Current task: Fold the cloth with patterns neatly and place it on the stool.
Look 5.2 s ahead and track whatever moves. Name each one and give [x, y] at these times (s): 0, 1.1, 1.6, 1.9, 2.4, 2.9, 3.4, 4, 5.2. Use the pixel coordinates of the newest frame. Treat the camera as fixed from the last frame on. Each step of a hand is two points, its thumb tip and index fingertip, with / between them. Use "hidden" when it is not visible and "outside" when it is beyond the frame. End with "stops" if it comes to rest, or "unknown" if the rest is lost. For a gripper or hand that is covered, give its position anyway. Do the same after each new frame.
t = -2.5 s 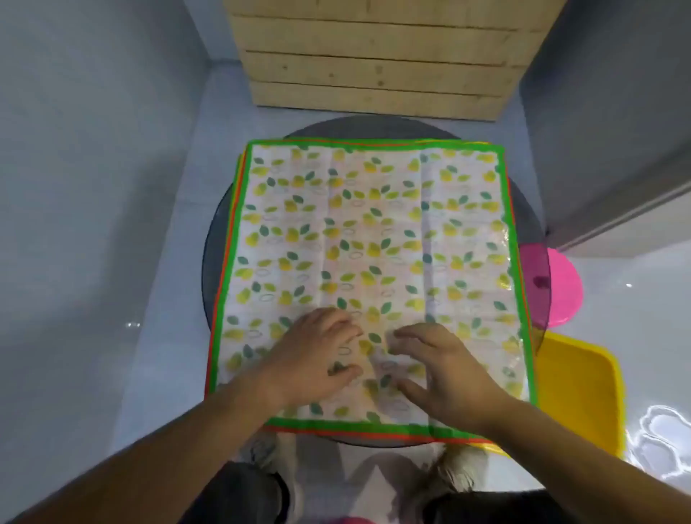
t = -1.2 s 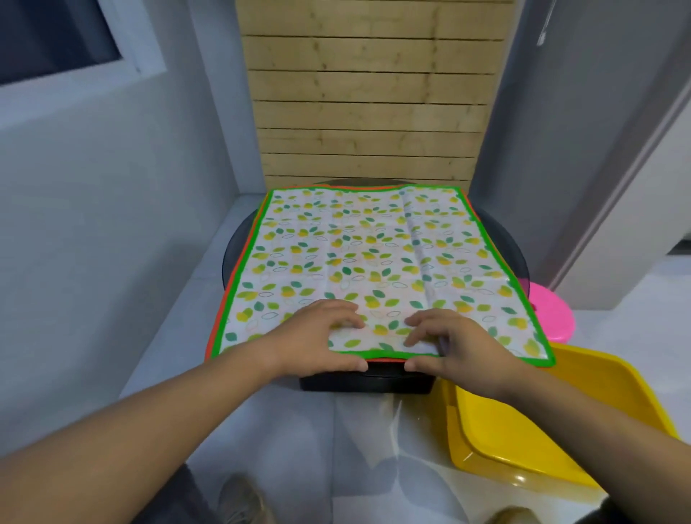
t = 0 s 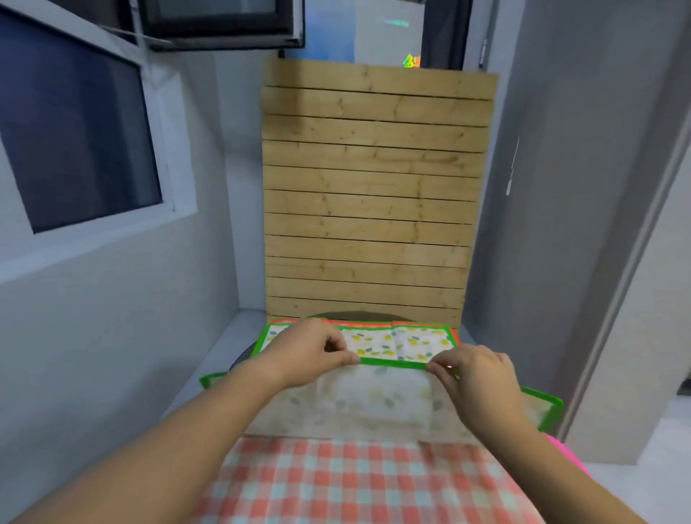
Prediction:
leaf-patterned cloth with green trim: [378, 389] [366, 398] [357, 395] [361, 396] [361, 400] [364, 389] [379, 390] [365, 399] [358, 460]
left hand: [357, 357]/[337, 368] [342, 363]/[337, 368] [361, 386]/[351, 363] [361, 386]/[350, 363] [361, 386]/[351, 363] [361, 386]/[351, 361] [367, 382]/[362, 342] [360, 434]/[361, 395] [364, 425]/[363, 415]
right hand: [429, 371]/[433, 376] [397, 372]/[402, 373] [396, 337]/[399, 338] [385, 329]/[391, 326] [380, 329]/[389, 328] [385, 315]/[395, 317] [402, 343]/[404, 349] [408, 442]/[409, 432] [427, 406]/[425, 407]

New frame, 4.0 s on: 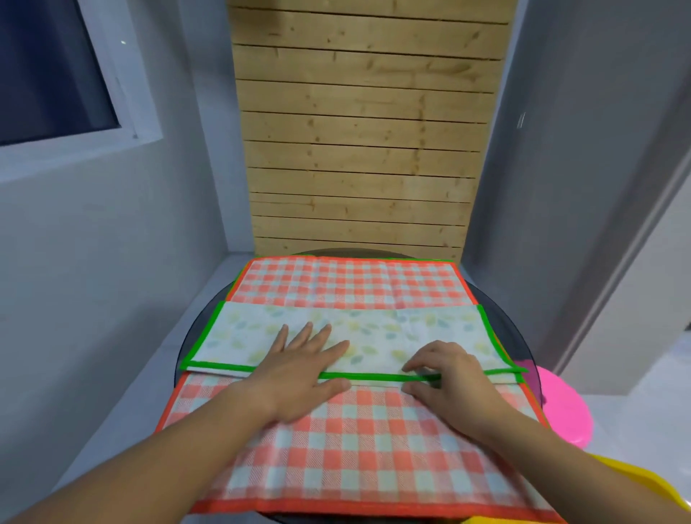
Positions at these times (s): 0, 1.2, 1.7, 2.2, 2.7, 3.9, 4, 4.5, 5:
leaf-patterned cloth with green trim: [356, 340] [346, 402] [370, 372] [373, 375] [373, 380] [368, 328] [372, 324] [367, 327] [369, 346]
left hand: [347, 380]/[349, 338] [351, 371]/[351, 359] [379, 404]/[364, 358] [372, 420]/[370, 362] outside/[376, 424] [353, 373]/[346, 326] [348, 351]/[341, 326] [341, 339]/[328, 322] [370, 389]/[348, 357]
right hand: [402, 387]/[403, 376] [425, 348]/[422, 349] [396, 341]/[393, 307] [398, 420]/[403, 413] outside/[422, 481] [399, 290]/[405, 305] [398, 275]/[405, 280] [403, 345]/[406, 322] [386, 388]/[402, 364]

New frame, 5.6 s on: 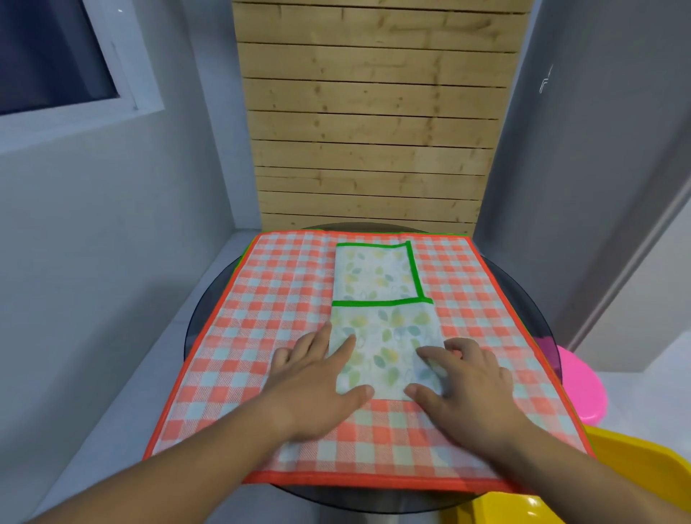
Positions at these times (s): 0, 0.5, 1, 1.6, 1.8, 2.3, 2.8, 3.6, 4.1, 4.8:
leaf-patterned cloth with green trim: [382, 322] [382, 323] [379, 316] [388, 314] [398, 315] [394, 301] [392, 335] [393, 336] [394, 338] [414, 334]
left hand: [372, 381]/[355, 326] [355, 390]/[357, 332] [362, 398]/[358, 331] [370, 385]/[361, 323] [373, 352]/[361, 303] [365, 314]/[357, 303] [382, 345]/[359, 313] [372, 362]/[362, 322] [363, 343]/[353, 312] [392, 327]/[365, 308]
right hand: [406, 380]/[416, 343] [426, 400]/[422, 364] [424, 379]/[417, 372] [453, 314]/[438, 331] [456, 279]/[448, 307] [429, 319]/[446, 279] [417, 350]/[426, 325] [431, 362]/[436, 323] [439, 343]/[448, 320] [454, 328]/[456, 306]

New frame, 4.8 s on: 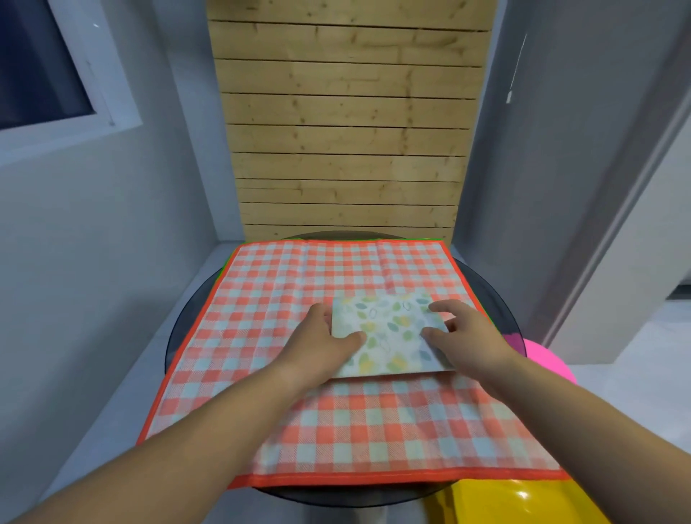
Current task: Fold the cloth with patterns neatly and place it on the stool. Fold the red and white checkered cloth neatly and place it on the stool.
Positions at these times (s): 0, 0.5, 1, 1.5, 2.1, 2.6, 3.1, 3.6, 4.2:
leaf-patterned cloth with green trim: [389, 335] [595, 335] [621, 395] [536, 364] [549, 365] [557, 383] stops
red and white checkered cloth: [308, 308] [308, 308] [308, 308] [308, 308] [308, 308] [308, 308] [308, 308] [308, 308] [352, 333]
left hand: [367, 329]/[342, 313] [582, 354]/[538, 311] [624, 416]/[572, 377] [541, 375]/[498, 348] [548, 367]/[516, 350] outside/[648, 356] [337, 421]/[333, 401] [313, 499]/[319, 417] [321, 490]/[319, 405]
right hand: [426, 327]/[428, 307] [646, 332]/[627, 322] [655, 394]/[659, 375] [558, 360]/[559, 354] [580, 368]/[583, 360] outside/[665, 338] [403, 401]/[400, 381] [372, 496]/[366, 438] [373, 484]/[378, 460]

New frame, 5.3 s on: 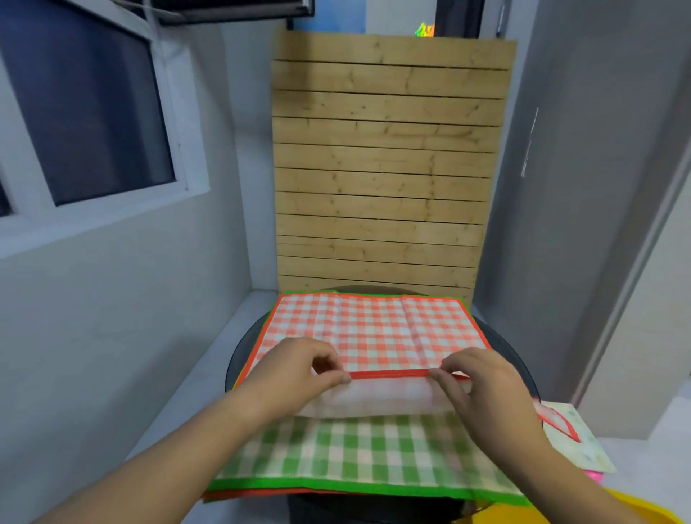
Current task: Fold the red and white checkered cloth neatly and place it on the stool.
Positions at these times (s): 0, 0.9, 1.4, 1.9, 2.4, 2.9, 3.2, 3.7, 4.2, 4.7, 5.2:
red and white checkered cloth: [373, 351] [375, 360] [375, 364] [377, 361] [371, 360] [369, 366] [374, 363] [372, 360] [373, 363] [383, 350] [383, 360]
left hand: [350, 377]/[342, 378] [352, 326]/[343, 336] [349, 327]/[344, 334] [363, 330]/[362, 317] [370, 355]/[360, 331] [371, 353]/[360, 328] [370, 354]/[360, 329] [370, 352]/[359, 331] [370, 354]/[359, 330] [371, 349]/[362, 329] [389, 382]/[389, 343]
right hand: [434, 375]/[442, 380] [401, 329]/[409, 336] [398, 330]/[407, 334] [372, 371]/[380, 341] [399, 308]/[401, 309] [392, 297]/[399, 295] [395, 288]/[398, 289] [393, 297]/[399, 297] [394, 296]/[399, 290] [404, 287]/[408, 289] [411, 376]/[416, 375]

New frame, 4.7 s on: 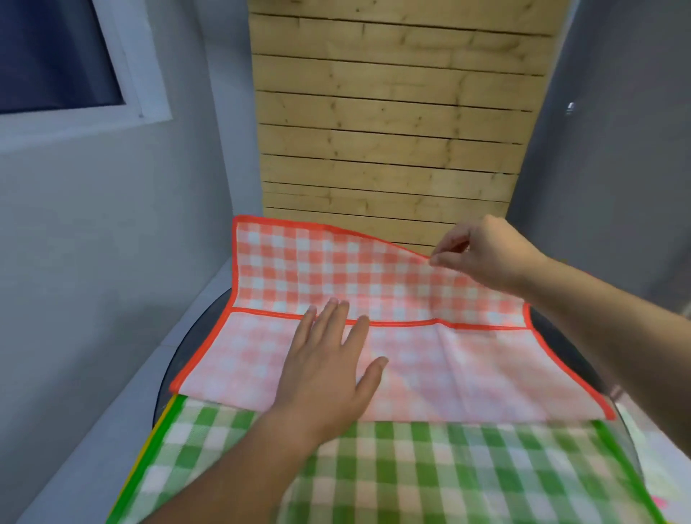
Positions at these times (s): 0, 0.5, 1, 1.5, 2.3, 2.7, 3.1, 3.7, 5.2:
red and white checkered cloth: [389, 330] [405, 362] [394, 371] [394, 370] [428, 451] [417, 454] [428, 464] [441, 523] [430, 446]
left hand: [380, 355]/[365, 318] [410, 421]/[409, 350] [400, 427]/[400, 370] [399, 426]/[394, 367] [445, 496]/[453, 472] [427, 510]/[423, 425] [426, 506]/[419, 431] outside outside/[394, 454]
right hand: [431, 258]/[436, 261] [443, 404]/[451, 405] [448, 430]/[451, 438] [440, 432]/[438, 433] [472, 380]/[465, 353] [446, 389]/[449, 341] outside/[470, 509] outside [496, 499]/[500, 494]

